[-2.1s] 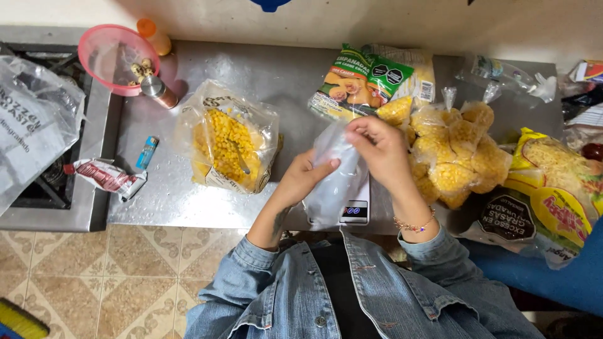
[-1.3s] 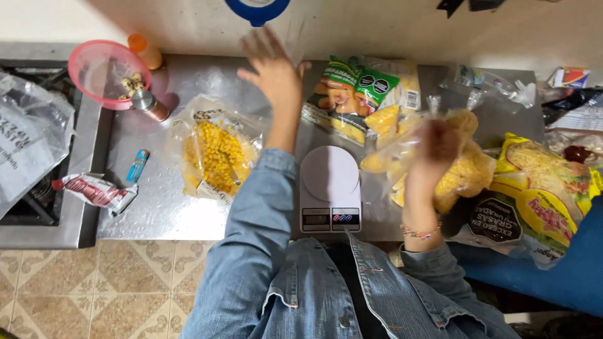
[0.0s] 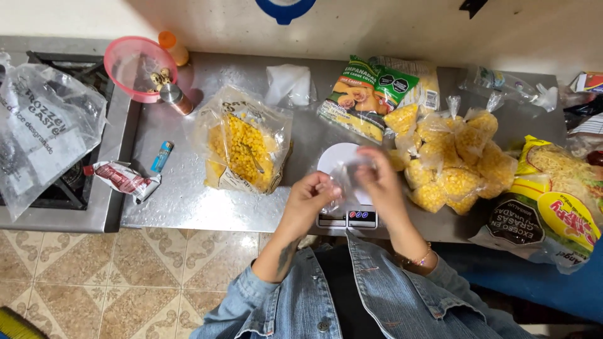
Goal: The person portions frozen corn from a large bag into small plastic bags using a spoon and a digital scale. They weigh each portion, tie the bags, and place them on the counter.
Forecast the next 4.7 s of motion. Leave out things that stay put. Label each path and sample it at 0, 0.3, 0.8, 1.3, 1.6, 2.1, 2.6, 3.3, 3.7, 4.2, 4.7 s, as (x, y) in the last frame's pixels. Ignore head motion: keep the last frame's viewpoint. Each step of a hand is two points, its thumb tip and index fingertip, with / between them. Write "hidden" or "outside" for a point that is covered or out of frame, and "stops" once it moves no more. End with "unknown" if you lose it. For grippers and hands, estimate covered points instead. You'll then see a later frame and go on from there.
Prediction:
small clear plastic portion bag: (341, 184) (337, 169) (335, 179) (326, 183) (330, 183) (332, 186) (337, 184) (307, 205) (219, 183) (237, 102) (229, 127)
metal spoon: (256, 165) (256, 165) (256, 165) (256, 165) (256, 165) (256, 165) (256, 165) hidden hidden (281, 151) (286, 148)
left hand: (345, 191)/(337, 188) (354, 197)/(339, 198) (329, 192)/(316, 178) (315, 185)/(318, 182) (337, 191)/(326, 190) (332, 186)/(327, 182) (322, 181)/(320, 185) (296, 211)/(296, 199) (205, 185)/(214, 173) (231, 108)/(231, 102) (217, 135)/(216, 128)
right hand: (357, 166)/(358, 151) (339, 192)/(342, 191) (346, 191)/(356, 188) (328, 186)/(340, 174) (339, 170)/(346, 169) (337, 184)/(337, 172) (356, 174)/(352, 167) (317, 225)/(296, 191) (253, 163)/(246, 152) (272, 145)/(268, 147) (307, 138)/(297, 142)

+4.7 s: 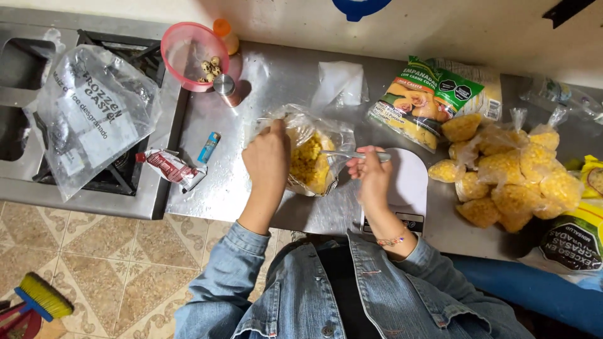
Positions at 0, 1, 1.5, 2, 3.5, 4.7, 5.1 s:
small clear plastic portion bag: (294, 130) (298, 144) (290, 148) (296, 149) (301, 162) (296, 153) (297, 149)
metal spoon: (347, 154) (319, 143) (339, 162) (341, 150) (327, 152) (346, 132) (359, 135)
left hand: (282, 137)/(280, 130) (285, 152)/(281, 146) (279, 155)/(277, 144) (283, 154)/(282, 145) (289, 165)/(289, 156) (290, 158)/(287, 153) (293, 143)/(289, 143)
right hand: (372, 147)/(360, 149) (318, 148)/(316, 144) (352, 154)/(348, 161) (366, 144)/(353, 146) (333, 149)/(326, 153) (387, 123)/(366, 126) (409, 121)/(387, 128)

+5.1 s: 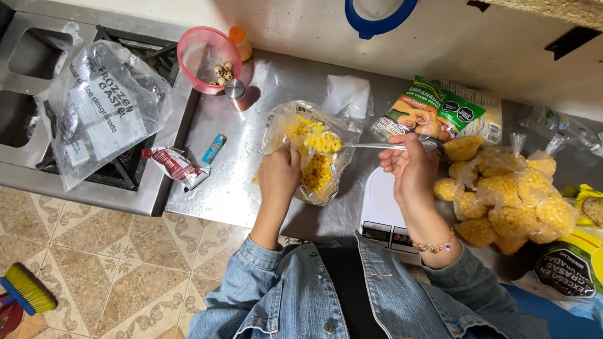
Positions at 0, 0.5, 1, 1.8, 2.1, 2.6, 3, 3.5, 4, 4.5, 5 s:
metal spoon: (364, 145) (323, 161) (349, 173) (344, 163) (349, 155) (368, 145) (356, 148) (377, 153) (335, 150) (347, 147) (370, 139)
left hand: (299, 148)/(295, 148) (283, 153)/(281, 148) (287, 156)/(284, 143) (289, 162)/(288, 150) (290, 160)/(287, 148) (299, 145)/(296, 143) (298, 143)/(297, 141) (291, 150)/(290, 146) (290, 158)/(288, 149) (294, 154)/(288, 144) (300, 150)/(294, 144)
right hand: (413, 134)/(391, 140) (326, 167)/(321, 158) (347, 171)/(344, 168) (370, 157)/(365, 156) (379, 150)/(373, 151) (410, 137)/(407, 141) (391, 133)/(388, 133) (395, 144)/(383, 150) (357, 145)/(353, 144) (378, 141)/(373, 142) (415, 132)/(410, 135)

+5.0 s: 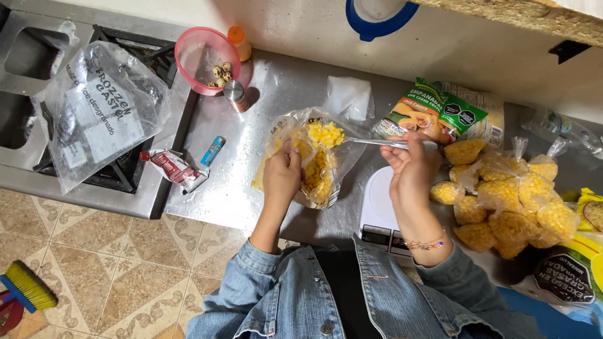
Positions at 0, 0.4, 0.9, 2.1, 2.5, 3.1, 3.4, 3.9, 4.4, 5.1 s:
small clear plastic portion bag: (304, 153) (306, 151) (299, 157) (429, 205) (399, 191) (415, 204) (407, 199) stops
metal spoon: (369, 141) (336, 147) (352, 152) (330, 148) (330, 148) (330, 148) (330, 148) (325, 155) (336, 163) (378, 161)
left hand: (298, 152)/(293, 146) (298, 159)/(293, 147) (285, 165)/(286, 148) (435, 208)/(450, 187) (406, 198)/(401, 182) (352, 200)/(350, 183) (269, 194)/(268, 181) (289, 161)/(263, 137) (281, 161)/(265, 137) (254, 162)/(251, 146)
right hand: (415, 135)/(410, 138) (358, 131)/(353, 132) (383, 141)/(382, 140) (462, 191)/(463, 183) (420, 191)/(420, 186) (446, 201)/(449, 187) (357, 164)/(370, 147) (352, 150)/(338, 152) (372, 167)/(356, 164) (430, 172)/(414, 167)

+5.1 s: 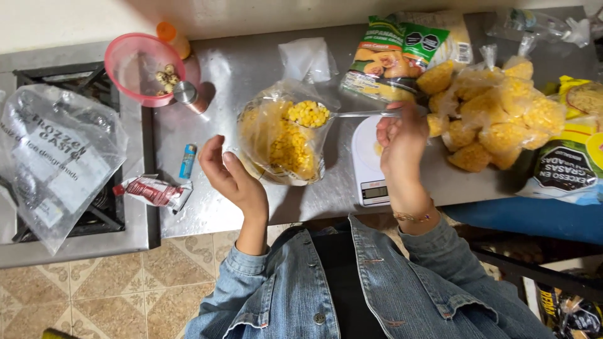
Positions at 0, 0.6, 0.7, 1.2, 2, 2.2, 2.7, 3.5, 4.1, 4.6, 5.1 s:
small clear plastic portion bag: (381, 147) (402, 139) (402, 139) (413, 136) (405, 139) stops
metal spoon: (354, 114) (470, 137) (471, 142) (461, 130) (412, 131) (344, 136) (300, 140) (337, 132) (451, 128) (464, 148) (459, 132)
left hand: (226, 155)/(218, 141) (393, 130)/(386, 124) (398, 131)/(389, 123) (401, 127)/(401, 127) (300, 148)/(289, 134) (254, 163)/(234, 151) (264, 155)/(239, 141) (243, 163)/(221, 148) (380, 127)/(374, 117) (398, 126)/(395, 126) (398, 123)/(393, 124)
right hand: (409, 107)/(391, 107) (540, 138)/(517, 137) (541, 143)/(517, 141) (511, 123)/(486, 124) (467, 137)/(452, 128) (392, 134)/(370, 132) (329, 132)/(313, 134) (380, 127)/(362, 128) (517, 135)/(496, 131) (524, 151)/(500, 147) (494, 127)/(477, 132)

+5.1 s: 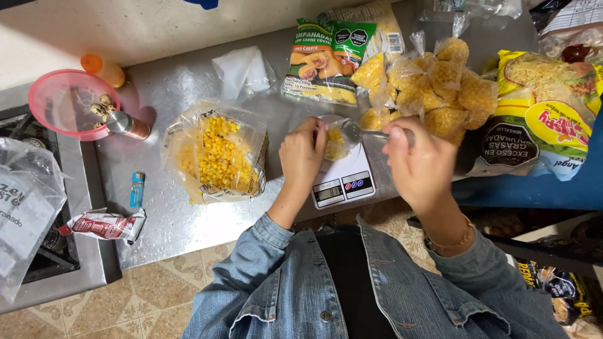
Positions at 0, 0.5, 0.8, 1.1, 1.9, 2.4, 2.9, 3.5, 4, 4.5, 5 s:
metal spoon: (373, 134) (359, 137) (323, 146) (280, 146) (361, 139) (375, 138) (381, 135) (373, 123) (292, 133) (288, 131) (447, 110)
left hand: (325, 129)/(322, 130) (257, 153)/(264, 145) (207, 177)/(218, 168) (169, 193)/(181, 184) (317, 162)/(307, 130) (334, 162)/(320, 129) (333, 165)/(317, 130) (326, 167)/(311, 128) (301, 175)/(302, 156) (301, 172)/(304, 164) (296, 178)/(295, 161)
right hand: (397, 128)/(387, 132) (421, 139)/(399, 131) (379, 143)/(358, 138) (324, 141)/(309, 137) (387, 135)/(375, 141) (419, 131)/(397, 135) (436, 125)/(412, 129) (450, 105)/(427, 112) (347, 108)/(325, 117) (347, 137)/(322, 128) (525, 146)/(489, 125)

